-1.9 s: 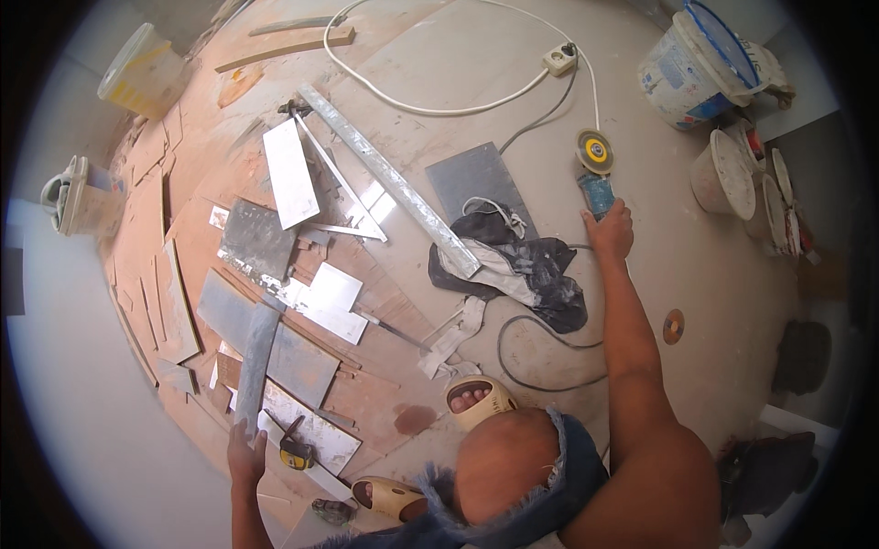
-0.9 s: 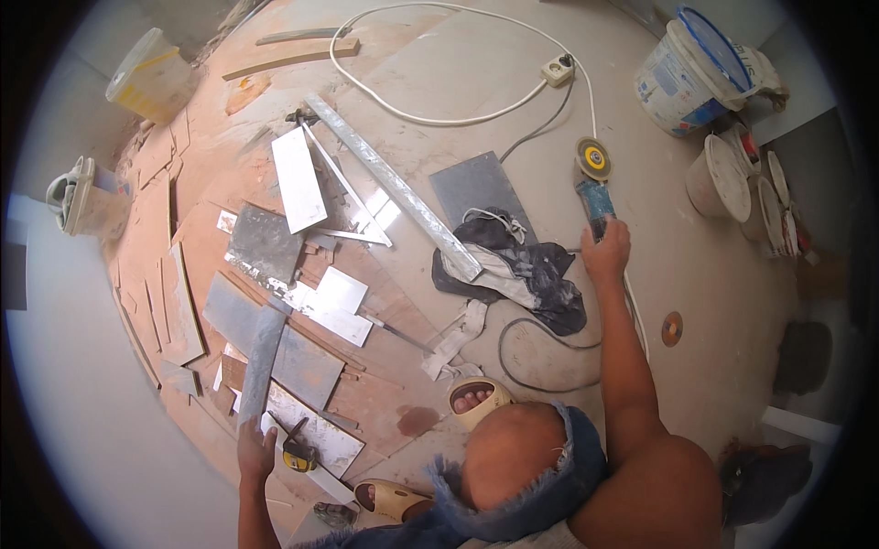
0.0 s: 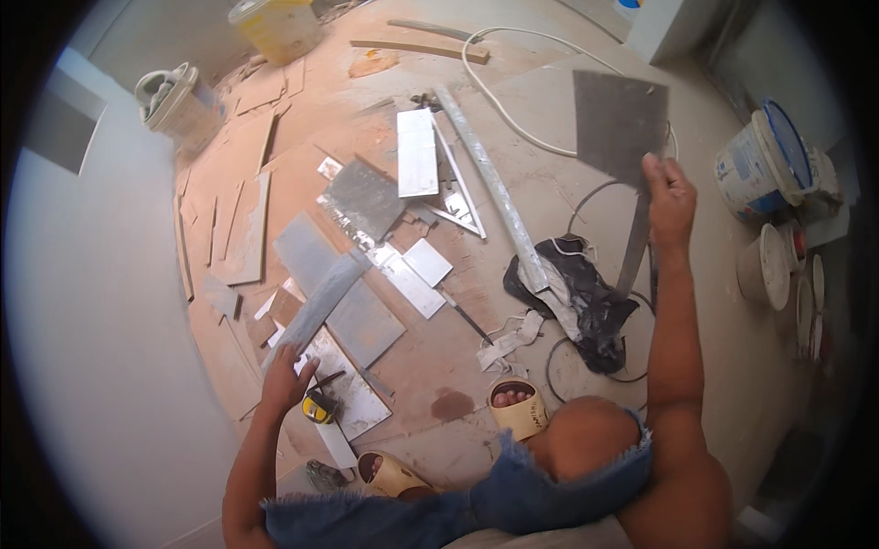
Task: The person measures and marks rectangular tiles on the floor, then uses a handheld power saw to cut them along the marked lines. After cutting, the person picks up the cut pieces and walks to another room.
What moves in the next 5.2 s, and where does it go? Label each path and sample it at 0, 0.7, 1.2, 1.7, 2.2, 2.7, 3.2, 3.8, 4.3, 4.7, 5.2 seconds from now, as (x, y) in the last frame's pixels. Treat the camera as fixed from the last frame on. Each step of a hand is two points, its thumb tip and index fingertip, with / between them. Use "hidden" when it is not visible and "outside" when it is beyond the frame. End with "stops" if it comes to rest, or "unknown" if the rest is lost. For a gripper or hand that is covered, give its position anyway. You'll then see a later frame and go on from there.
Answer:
L-shaped dark grey tile: (622, 130) (341, 289) (375, 315) (388, 341) (380, 340) stops
yellow and black tape measure: (320, 406) (320, 406) (320, 406) (320, 406) (327, 401) (375, 399) (339, 398) (345, 374) stops
black marker with pale cap: (464, 316) (464, 316) (472, 309) (465, 294) (425, 304) (373, 355) (399, 285) (409, 244) (395, 252) (387, 278) (386, 279)
left hand: (314, 362)/(298, 343) (351, 365)/(335, 363) (380, 380)/(368, 374) (381, 396)/(368, 382) (339, 412)/(319, 390) (385, 382)/(384, 374) (355, 378)/(355, 381) (347, 349)/(347, 361) stops
right hand: (647, 161)/(643, 168) (409, 332)/(423, 323) (479, 327)/(490, 313) (469, 311)/(475, 300) (438, 316)/(441, 313) (377, 377)/(383, 375) (398, 301)/(409, 306) (406, 258)/(417, 266) (372, 276)/(384, 279) (377, 296)/(381, 292) (377, 297)/(381, 293)

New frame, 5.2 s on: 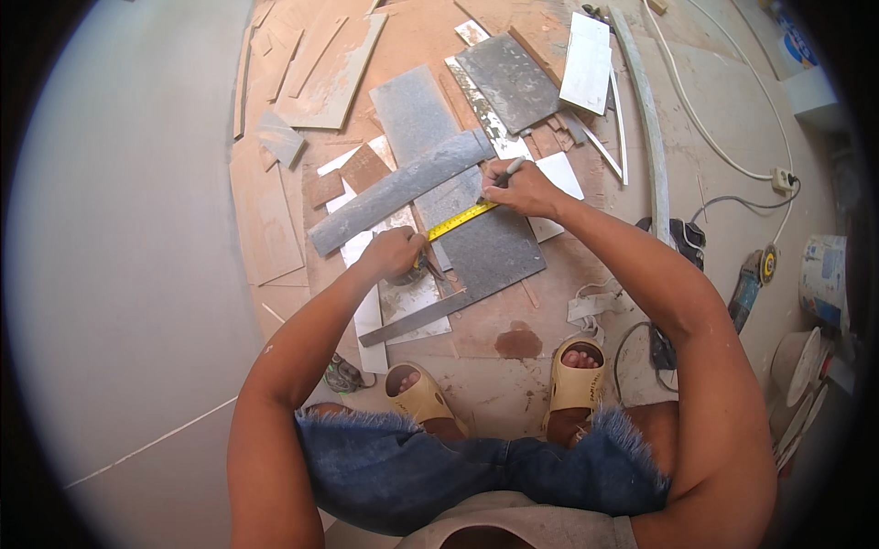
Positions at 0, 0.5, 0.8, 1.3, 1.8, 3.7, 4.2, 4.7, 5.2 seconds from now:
long grey tile strip: (400, 188) (400, 188) (400, 188) (400, 188) (400, 188) (400, 188) (408, 178) (366, 161) (480, 261)
yellow and black tape measure: (409, 268) (411, 269) (438, 324) (443, 329) (440, 334) (366, 297) (337, 288) (311, 280) (311, 280)
black marker with pale cap: (503, 177) (517, 169) (577, 170) (579, 196) (535, 244) (587, 195) (603, 205) (621, 191) (521, 294)
left hand: (422, 236)/(411, 245) (425, 240)/(414, 248) (455, 292)/(441, 299) (460, 301)/(444, 306) (456, 303)/(442, 309) (392, 295)/(363, 275) (389, 205)/(376, 179) (348, 169)/(340, 169) (456, 259)/(456, 263)
right hand: (487, 194)/(490, 191) (494, 180)/(499, 181) (552, 179)/(558, 184) (556, 203)/(557, 210) (518, 265)/(522, 263) (565, 203)/(564, 212) (587, 218)/(588, 228) (600, 208)/(597, 212) (512, 319)/(519, 312)

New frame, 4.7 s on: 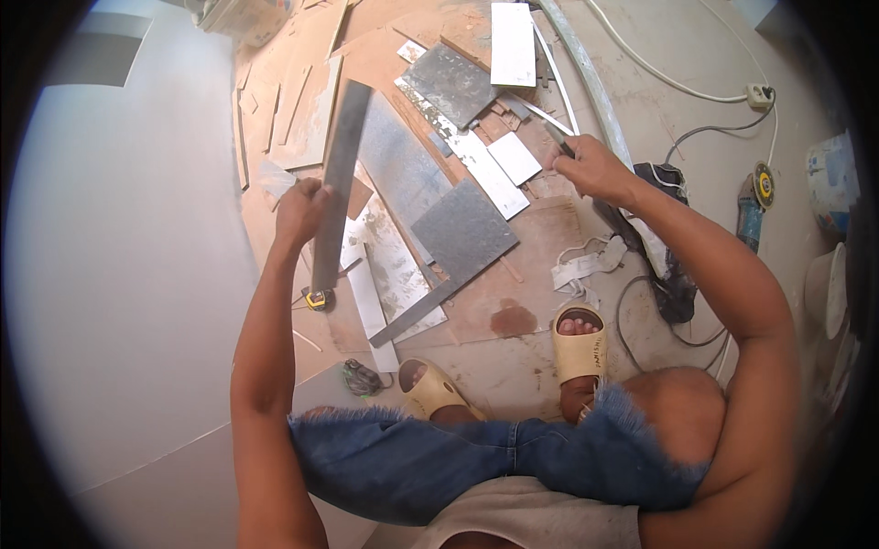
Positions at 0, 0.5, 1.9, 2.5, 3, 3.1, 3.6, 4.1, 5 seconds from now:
long grey tile strip: (338, 183) (455, 248) stops
black marker with pale cap: (566, 148) (509, 274) (521, 271) stops
left hand: (330, 193)/(326, 195) (441, 254)/(443, 257) (451, 261)/(412, 205) (452, 262)/(414, 204) (452, 262)/(418, 196) (452, 262)/(417, 197) (452, 263)/(415, 198) (452, 263)/(414, 198) (431, 219)/(404, 211)
right hand: (547, 170)/(551, 176) (503, 299)/(511, 293) (512, 296)/(523, 295) stops

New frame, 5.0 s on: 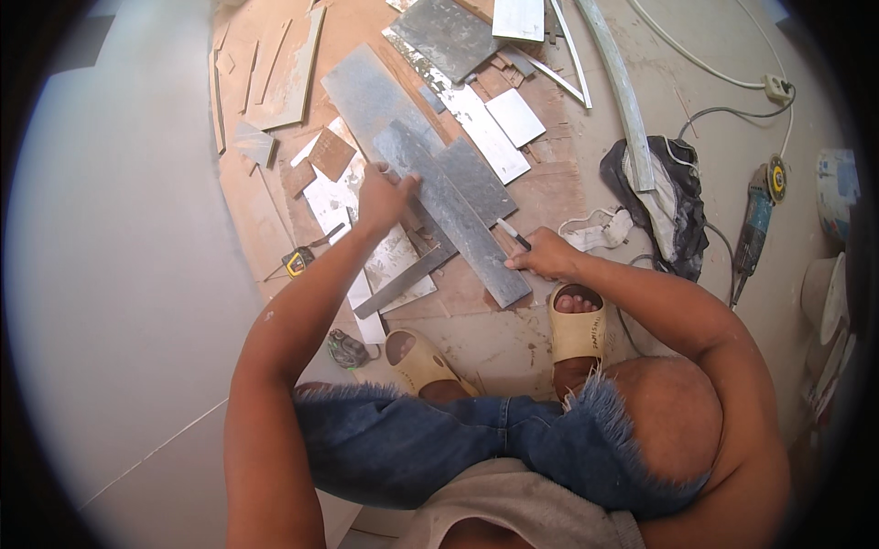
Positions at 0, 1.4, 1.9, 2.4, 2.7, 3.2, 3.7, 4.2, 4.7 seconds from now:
long grey tile strip: (452, 213) (450, 214) (442, 215) (437, 216) (438, 214) (443, 215) (448, 216) (450, 211) (507, 137)
black marker with pale cap: (518, 237) (520, 239) (518, 178) (466, 181) (463, 180) (491, 216) (527, 222) (523, 213) (586, 167)
left hand: (421, 180)/(391, 171) (453, 228)/(406, 167) (454, 230)/(409, 169) (455, 230)/(410, 168) (455, 230)/(409, 167) (455, 229)/(410, 168) (453, 227)/(407, 166) (377, 214)/(344, 192) (318, 273)/(296, 243)
right hand: (509, 266)/(522, 266) (509, 265)/(519, 264) (502, 186)/(508, 191) (457, 186)/(455, 171) (454, 184)/(451, 169) (482, 217)/(479, 204) (512, 233)/(519, 234) (509, 231)/(514, 234) (571, 178)/(577, 180)

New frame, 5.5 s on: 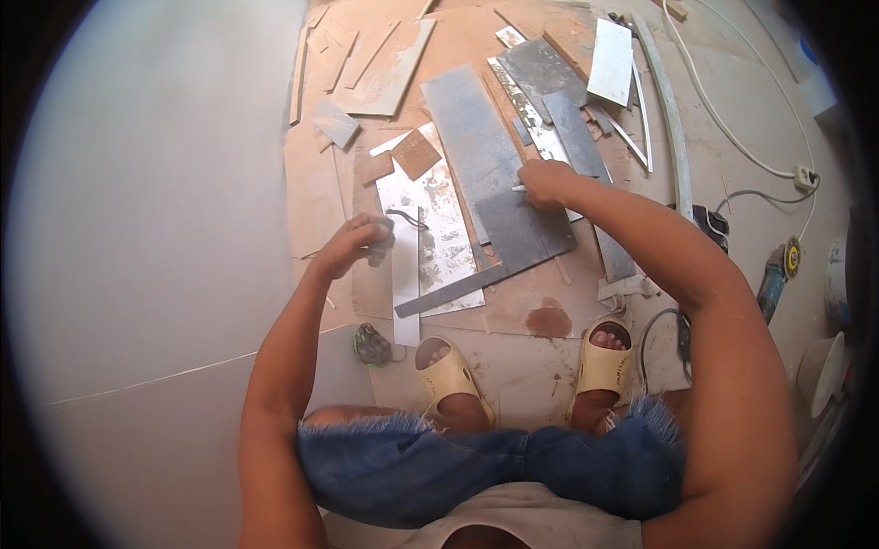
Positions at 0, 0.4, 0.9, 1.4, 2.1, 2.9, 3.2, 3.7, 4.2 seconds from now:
L-shaped dark grey tile: (525, 231) (531, 235) (515, 217) stops
yellow and black tape measure: (376, 239) (386, 229) (462, 241) (508, 302) (459, 317) (451, 311) stops
black marker with pale cap: (522, 188) (552, 173) (559, 196) (550, 284) (598, 205) (551, 154) (532, 184) (524, 198) (523, 202)
left hand: (380, 227)/(384, 231) (375, 199)/(404, 203) (444, 233)/(468, 224) (519, 299)/(527, 275) (473, 292)/(473, 300) (474, 279)/(456, 295) stops
right hand: (531, 196)/(533, 187) (552, 201)/(559, 195) (543, 209)/(557, 202) (511, 267)/(515, 278) (565, 193)/(571, 195) (543, 132)/(546, 159) (515, 191)/(522, 194) (511, 225)/(514, 225) (510, 228)/(514, 228)

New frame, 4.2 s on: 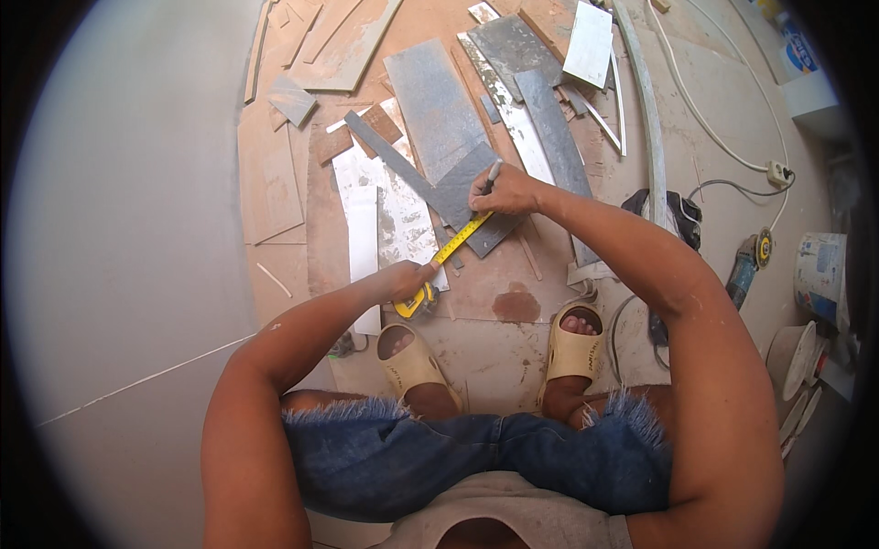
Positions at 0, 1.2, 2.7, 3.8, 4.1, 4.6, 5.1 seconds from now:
long grey tile strip: (560, 162) (560, 162) (560, 162) (560, 162) (594, 161) (584, 148) (606, 159)
yellow and black tape measure: (416, 298) (427, 316) (430, 320) (368, 285) (316, 234) stops
black marker with pale cap: (490, 181) (556, 129) (502, 205) (583, 146) (583, 183) (578, 189) (581, 180)
left hand: (438, 264)/(420, 284) (452, 283)/(439, 297) (454, 289)/(436, 300) (399, 296)/(380, 275) (414, 222)/(421, 195) (495, 181)/(500, 175) (458, 191)/(463, 172)
right hand: (476, 209)/(479, 209) (534, 134)/(534, 144) (490, 230)/(495, 230) (574, 165)/(581, 169) (575, 202)/(597, 186) (570, 211)/(588, 197) (572, 207)/(577, 192)

